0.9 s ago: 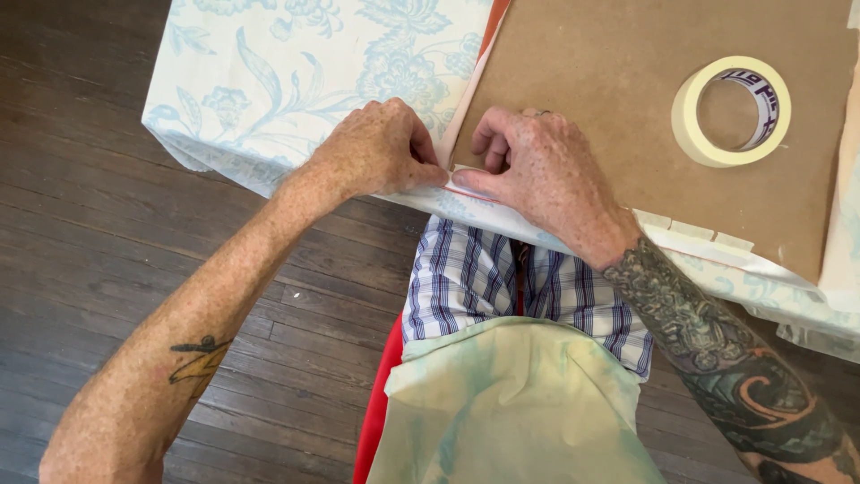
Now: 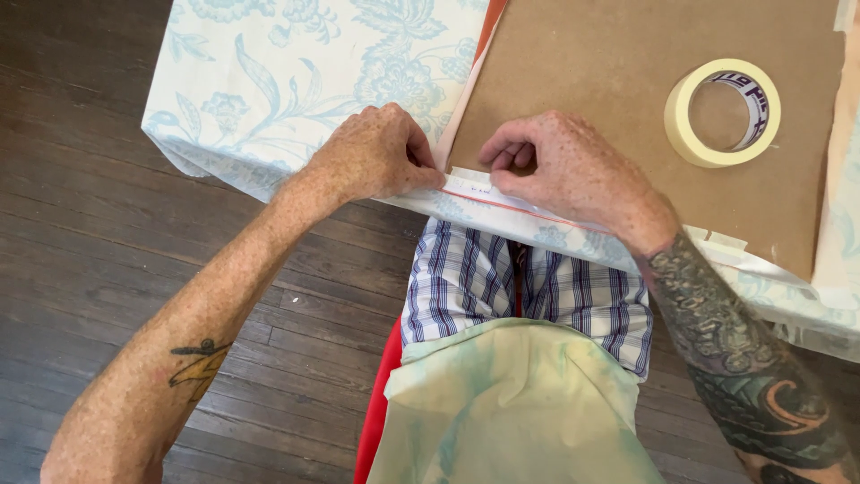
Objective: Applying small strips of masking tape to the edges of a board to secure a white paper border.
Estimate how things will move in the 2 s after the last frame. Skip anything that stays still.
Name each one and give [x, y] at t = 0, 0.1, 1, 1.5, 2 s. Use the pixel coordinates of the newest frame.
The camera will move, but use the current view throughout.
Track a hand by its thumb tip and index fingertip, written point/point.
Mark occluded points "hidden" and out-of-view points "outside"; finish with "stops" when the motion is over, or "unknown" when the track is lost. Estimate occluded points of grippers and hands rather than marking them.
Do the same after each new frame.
left hand: [441, 182]/[433, 176] [439, 183]/[431, 175] [458, 187]/[463, 176] [458, 189]/[465, 181] [457, 184]/[463, 168]
right hand: [498, 185]/[488, 169] [490, 197]/[487, 179] [485, 192]/[481, 182] [485, 188]/[489, 182] [477, 190]/[493, 189]

